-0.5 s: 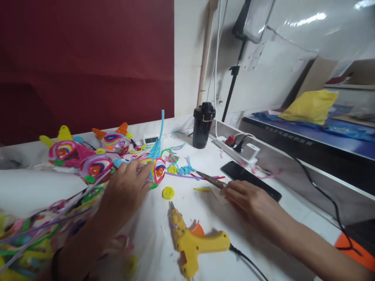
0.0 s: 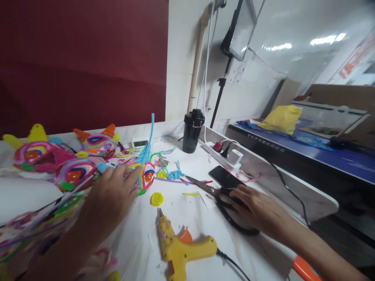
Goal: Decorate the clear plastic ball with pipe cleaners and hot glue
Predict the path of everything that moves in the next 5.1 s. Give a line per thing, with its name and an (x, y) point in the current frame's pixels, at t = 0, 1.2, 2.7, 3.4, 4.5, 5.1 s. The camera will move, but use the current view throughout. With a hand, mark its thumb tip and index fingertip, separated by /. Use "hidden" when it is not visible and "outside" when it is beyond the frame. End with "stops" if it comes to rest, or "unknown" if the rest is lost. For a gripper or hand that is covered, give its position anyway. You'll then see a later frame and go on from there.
large black-handled scissors: (219, 195) hidden (185, 180) (183, 177) (180, 173) (179, 173)
left hand: (136, 183)/(141, 169) (132, 188)/(142, 172) (131, 189)/(143, 174) (130, 189)/(142, 173) (128, 186)/(141, 174) (129, 186)/(142, 172)

